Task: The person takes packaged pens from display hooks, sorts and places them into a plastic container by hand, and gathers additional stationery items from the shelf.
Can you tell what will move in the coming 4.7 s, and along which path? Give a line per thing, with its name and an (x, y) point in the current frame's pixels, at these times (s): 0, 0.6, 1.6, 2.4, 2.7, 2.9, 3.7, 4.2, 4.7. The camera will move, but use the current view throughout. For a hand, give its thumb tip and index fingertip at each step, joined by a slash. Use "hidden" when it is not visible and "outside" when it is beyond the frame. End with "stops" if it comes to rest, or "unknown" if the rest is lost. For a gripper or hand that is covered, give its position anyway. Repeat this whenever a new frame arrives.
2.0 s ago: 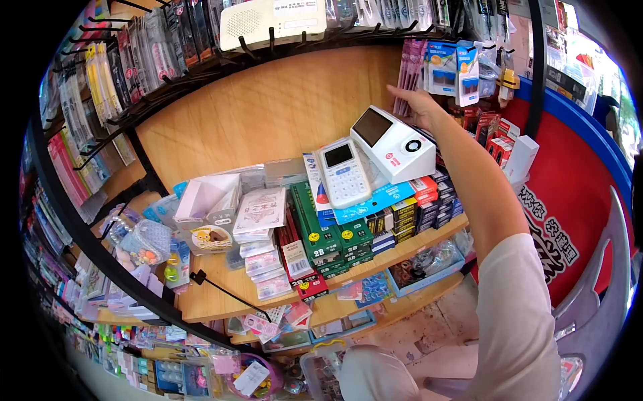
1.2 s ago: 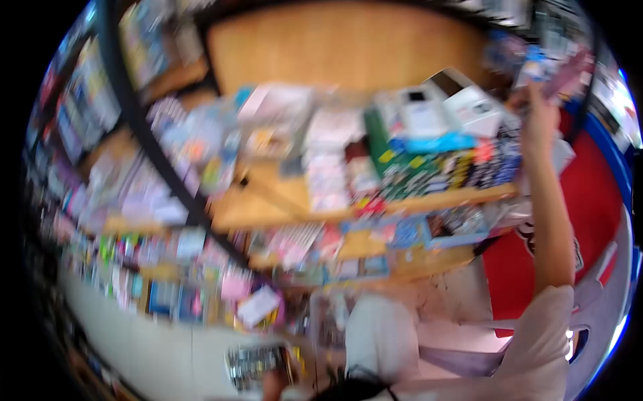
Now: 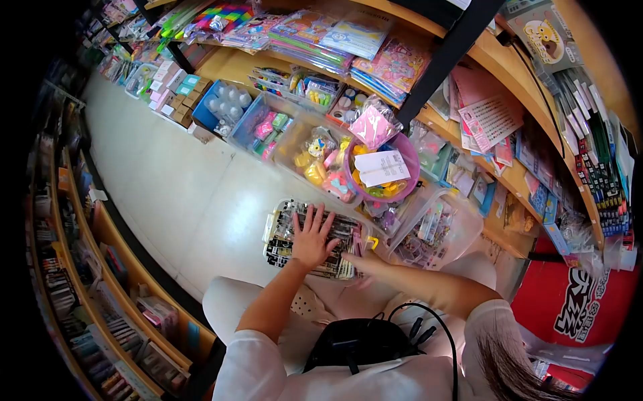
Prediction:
pink packaged pens: (357, 247) (352, 239) (274, 206) stops
clear plastic pen container with yellow latches: (316, 241) (318, 239) (284, 221) (248, 197) stops
left hand: (336, 240)/(330, 213) (328, 240)/(324, 216) (243, 212)/(238, 206) (280, 192)/(313, 180) (306, 246)/(318, 229) (277, 242)/(327, 236) unknown
right hand: (343, 256)/(355, 262) (341, 259)/(349, 245) (319, 237)/(320, 245) (323, 225)/(315, 226) (352, 179)/(287, 195) outside/(88, 210) unknown

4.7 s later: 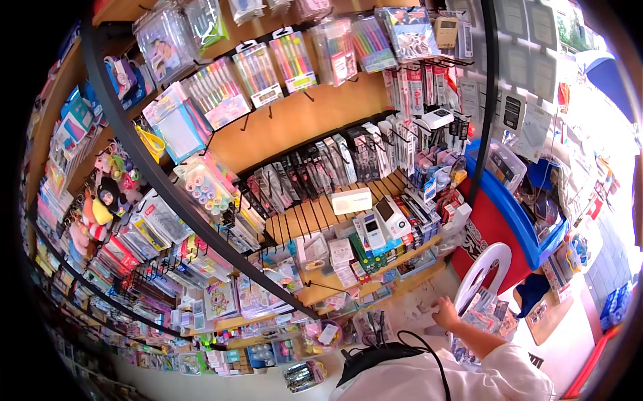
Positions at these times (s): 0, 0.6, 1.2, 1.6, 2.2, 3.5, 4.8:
cream-white rectangular speaker box: (352, 200) (352, 200) (348, 201) (350, 199) (327, 296) (314, 290) (314, 290)
left hand: (330, 386)/(329, 384) (316, 384)/(317, 382) (328, 385)/(324, 383) (336, 394)/(334, 396) outside (321, 396)/(322, 397) (347, 389)/(347, 391)
right hand: (433, 313)/(434, 306) (380, 242)/(384, 219) (360, 201)/(353, 187) (361, 208)/(356, 184) (338, 297)/(331, 283) (419, 346)/(419, 341) (482, 388)/(481, 389)

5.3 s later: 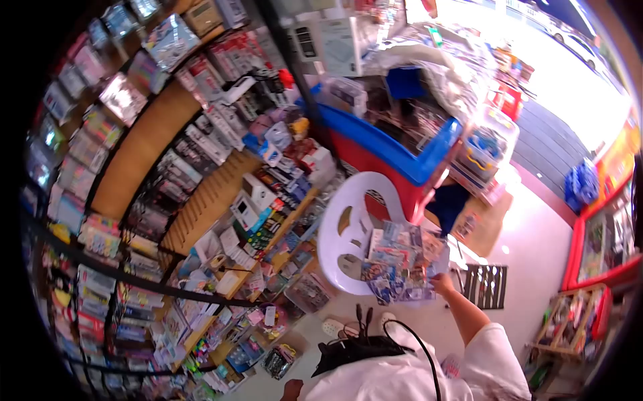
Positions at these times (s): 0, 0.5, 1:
right hand: (430, 282)/(432, 282) (438, 229)/(439, 224) (439, 214)/(444, 215)

